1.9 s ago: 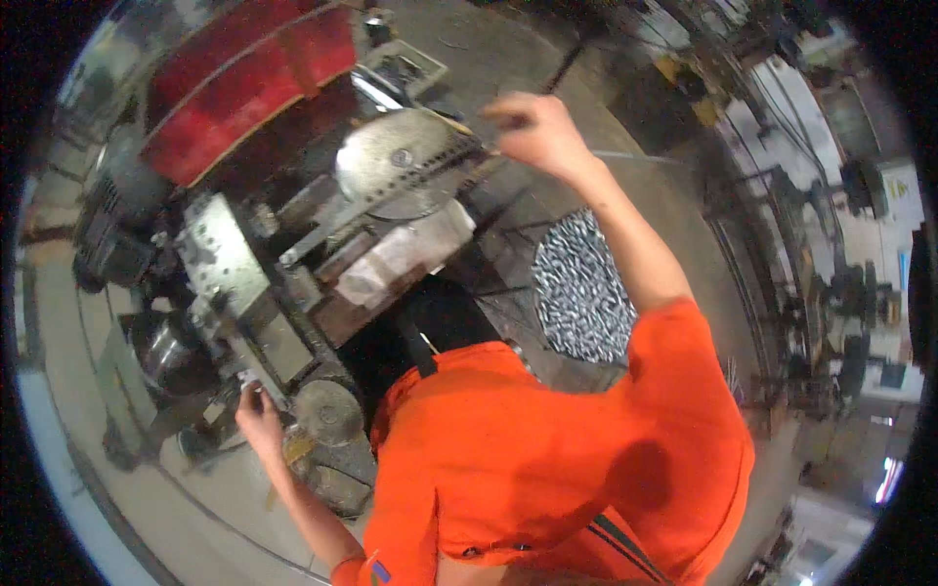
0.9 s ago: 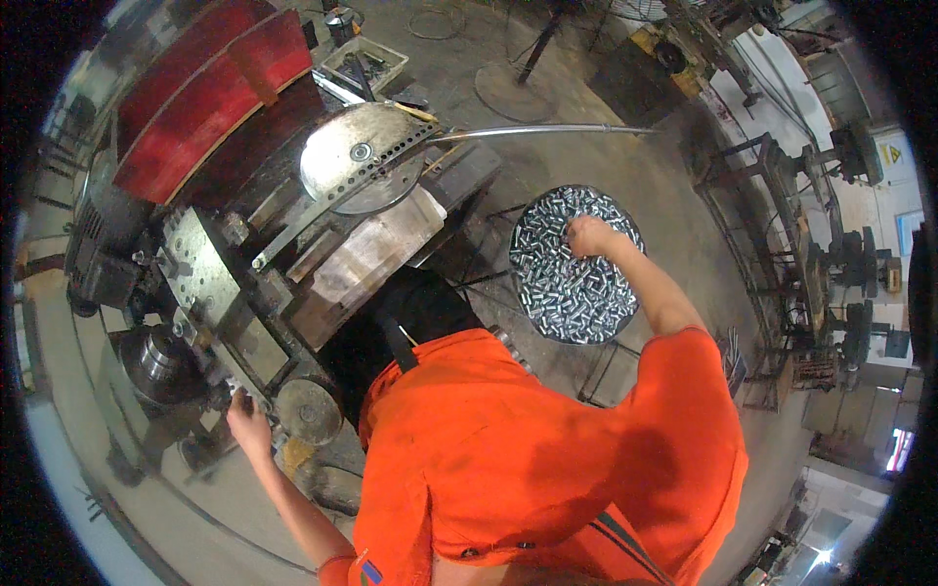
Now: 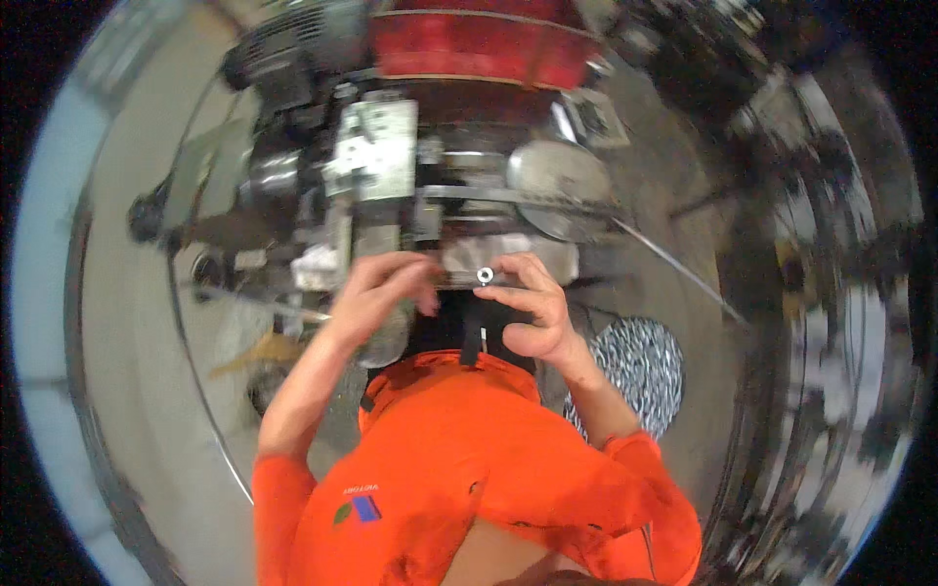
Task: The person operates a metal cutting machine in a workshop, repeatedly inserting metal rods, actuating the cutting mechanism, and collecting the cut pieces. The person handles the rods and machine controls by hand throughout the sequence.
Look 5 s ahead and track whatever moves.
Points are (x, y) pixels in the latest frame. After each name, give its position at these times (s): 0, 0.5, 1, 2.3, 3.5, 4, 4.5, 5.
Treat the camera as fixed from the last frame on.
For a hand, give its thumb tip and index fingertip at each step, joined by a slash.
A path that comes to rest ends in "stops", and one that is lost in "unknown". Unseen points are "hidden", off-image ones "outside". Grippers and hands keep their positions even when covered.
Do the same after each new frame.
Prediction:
small hollow metal cylinder: (485, 275) (436, 260) (342, 165) hidden (329, 174) stops
steel feed lever on perforated-link wheel: (677, 268) (677, 268) (677, 268) hidden (633, 306) (594, 319) (602, 316) (683, 271)
long curved steel clamping lever: (183, 340) (183, 340) (183, 340) (157, 369) (155, 336) stops
left hand: (415, 263)/(429, 270) (427, 271)/(415, 282) (194, 324)/(191, 314) (162, 401)/(161, 398) (222, 281)/(225, 282) (229, 279)/(224, 280) (231, 281)/(233, 282) (230, 284)/(240, 287)
right hand: (517, 326)/(493, 290) (446, 306)/(427, 285) (341, 198)/(332, 185) (335, 186)/(341, 173) (644, 342)/(652, 338) (594, 370)/(591, 367) (599, 366)/(602, 360) (666, 275)/(689, 251)

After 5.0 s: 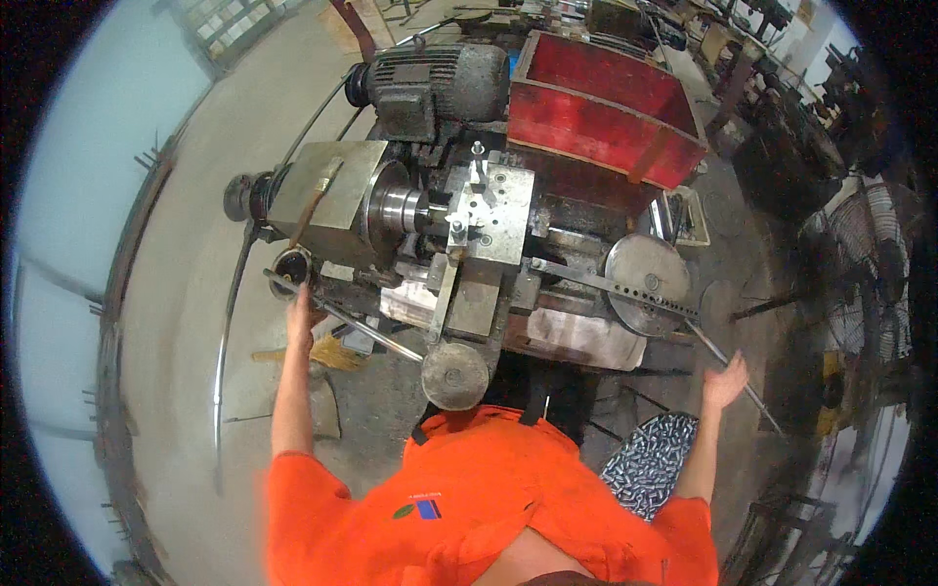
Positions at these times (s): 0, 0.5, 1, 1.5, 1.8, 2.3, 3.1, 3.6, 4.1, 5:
small hollow metal cylinder: (425, 212) (425, 212) (425, 212) (479, 159) (520, 122) (594, 64) hidden hidden hidden hidden
long curved steel clamping lever: (229, 311) (229, 311) (229, 311) (221, 348) (257, 342) (260, 320) stops
left hand: (305, 288)/(313, 293) (366, 333)/(353, 336) (346, 345)/(339, 338) (216, 362)/(225, 378) (256, 373)/(261, 391) (298, 317)/(291, 312) (360, 291)/(356, 287) (361, 292)/(357, 290) (361, 290)/(357, 287) (510, 320)/(528, 343)
right hand: (716, 373)/(741, 353) (634, 402)/(642, 385) (610, 312)/(609, 287) (434, 234)/(437, 225) (441, 230)/(439, 222) (597, 124)/(590, 81) (675, 452)/(677, 442) (652, 433)/(657, 428) (654, 433)/(660, 426) (537, 385)/(522, 347)

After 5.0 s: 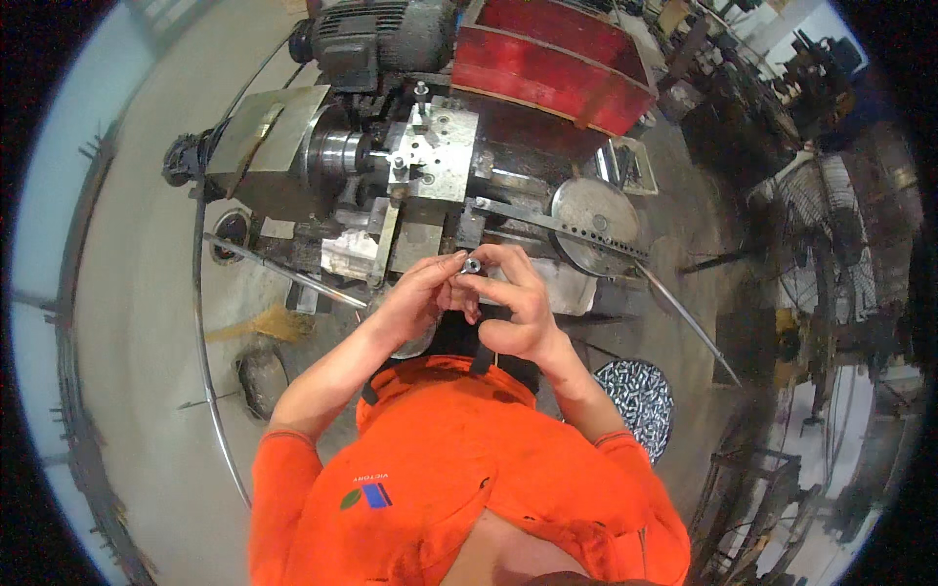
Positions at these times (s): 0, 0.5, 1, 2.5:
small hollow metal cylinder: (472, 265) (437, 248) (378, 161) (374, 156)
long curved steel clamping lever: (195, 315) (195, 315) (203, 326) (161, 279)
left hand: (457, 252)/(476, 277) (421, 260)/(415, 242) (212, 373)/(202, 366) (289, 314)/(283, 295)
right hand: (489, 319)/(470, 278) (456, 286)/(439, 257) (388, 175)/(382, 166) (614, 267)/(611, 243)

